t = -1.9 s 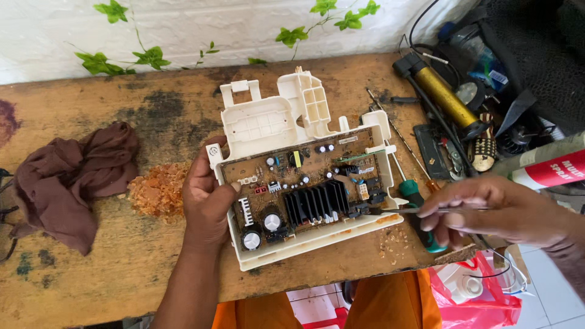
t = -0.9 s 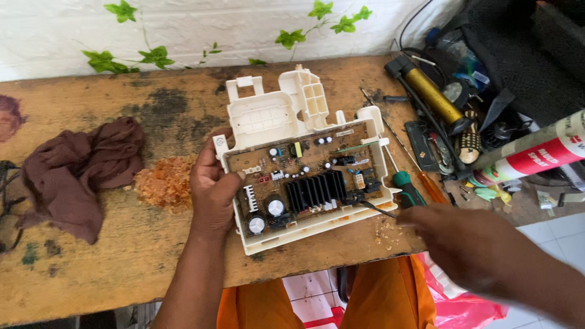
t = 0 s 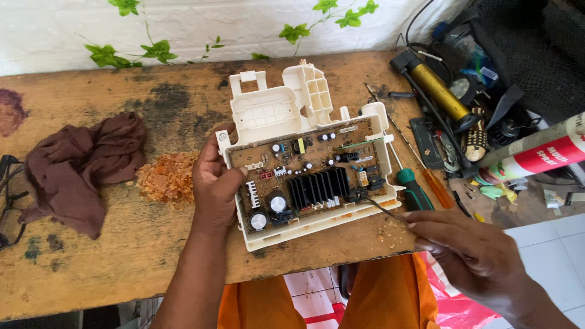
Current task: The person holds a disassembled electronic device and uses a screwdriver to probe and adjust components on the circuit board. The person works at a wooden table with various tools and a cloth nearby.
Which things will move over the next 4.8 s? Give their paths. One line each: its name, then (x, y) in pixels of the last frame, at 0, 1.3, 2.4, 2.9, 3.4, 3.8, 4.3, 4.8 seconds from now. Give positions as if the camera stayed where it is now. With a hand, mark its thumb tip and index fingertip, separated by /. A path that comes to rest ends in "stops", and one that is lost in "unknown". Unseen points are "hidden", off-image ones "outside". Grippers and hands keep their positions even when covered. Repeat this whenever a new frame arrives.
thin flat-tipped metal tool: (411, 226) (412, 181) (403, 186) (413, 209) (412, 210) (398, 222) (400, 189) (411, 201)
right hand: (427, 243)/(409, 228) (402, 188)/(391, 191) (391, 194)/(382, 190) (431, 214)/(410, 209) (425, 220)/(413, 216) (411, 235)/(389, 222) (395, 191)/(381, 193) (415, 205)/(404, 202)

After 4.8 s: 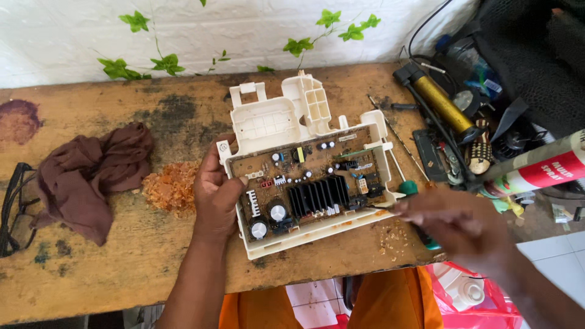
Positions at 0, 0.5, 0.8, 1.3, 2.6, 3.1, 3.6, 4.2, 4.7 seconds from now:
thin flat-tipped metal tool: (411, 215) (411, 215) (417, 197) (409, 226) (388, 237) (390, 204) (396, 225) (393, 199) (396, 202)
right hand: (416, 218)/(404, 216) (416, 221)/(407, 213) (418, 198)/(406, 192) (410, 238)/(398, 222) (393, 248)/(379, 237) (372, 207)/(375, 208) (392, 232)/(389, 230) (381, 205)/(379, 206) (388, 209)/(387, 213)

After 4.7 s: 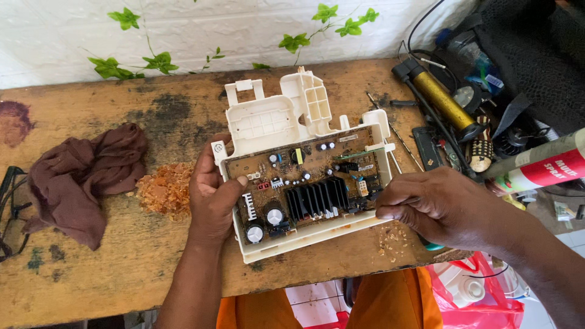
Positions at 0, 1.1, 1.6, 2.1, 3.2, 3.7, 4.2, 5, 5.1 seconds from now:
thin flat-tipped metal tool: (395, 203) (411, 205) (390, 225) (423, 203) (421, 209) (406, 207) (421, 220) (427, 203) (425, 199)
right hand: (386, 211)/(386, 214) (408, 207)/(389, 204) (389, 240)/(368, 228) (430, 211)/(413, 200) (417, 211)/(404, 200) (401, 216)/(387, 209) (426, 234)/(414, 220) (425, 204)/(419, 189) (426, 199)/(417, 186)

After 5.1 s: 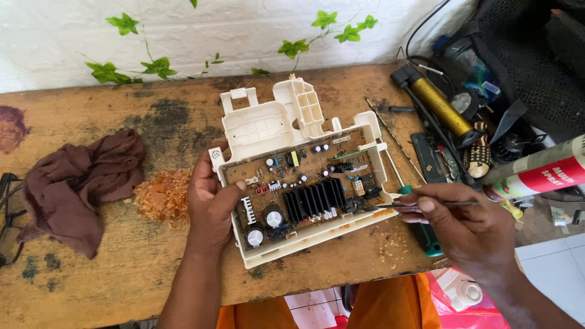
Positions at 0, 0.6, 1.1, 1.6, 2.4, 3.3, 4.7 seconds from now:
thin flat-tipped metal tool: (424, 205) (420, 204) (412, 185) (404, 168) (392, 178) (422, 189) (392, 177)
right hand: (425, 205)/(416, 192) (414, 217)/(404, 202) (397, 194)/(399, 191) (400, 166)/(396, 177) (382, 186)/(378, 191) (416, 195)/(410, 199) (385, 188)/(379, 191)

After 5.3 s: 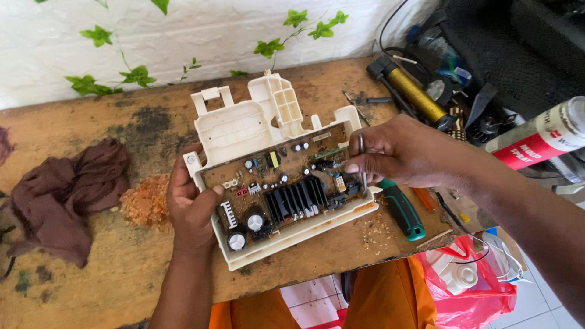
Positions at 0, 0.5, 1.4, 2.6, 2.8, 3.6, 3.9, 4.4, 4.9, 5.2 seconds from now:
thin flat-tipped metal tool: (363, 163) (359, 177) (369, 187) (383, 195) (377, 198) (366, 190) (384, 196) (427, 214) (453, 246) (445, 255)
right hand: (348, 170)/(361, 176) (353, 185)/(352, 188) (363, 196)/(364, 200) (377, 206)/(379, 208) (372, 211)/(374, 209) (360, 202)/(366, 202) (379, 209)/(377, 213) (418, 219)/(410, 215) (465, 254)/(454, 245) (455, 270)/(449, 252)

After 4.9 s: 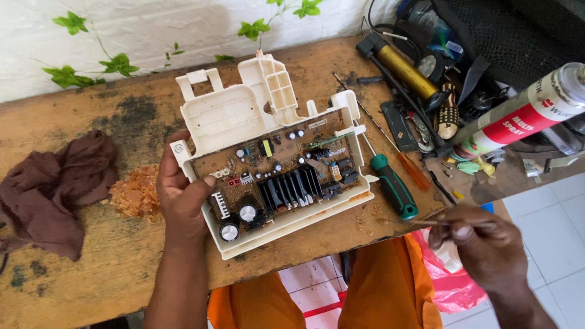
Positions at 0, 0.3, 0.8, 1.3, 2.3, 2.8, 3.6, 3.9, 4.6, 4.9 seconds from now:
thin flat-tipped metal tool: (443, 223) (435, 233) (412, 203) (411, 215) (383, 235) (395, 221) (353, 248) (392, 219) (392, 218) (383, 227)
right hand: (456, 230)/(445, 222) (446, 247)/(440, 229) (410, 213)/(406, 203) (402, 226)/(402, 211) (376, 244)/(375, 237) (393, 227)/(391, 218) (356, 258)/(347, 248) (392, 224)/(384, 224) (391, 222)/(383, 218) (390, 236)/(378, 228)

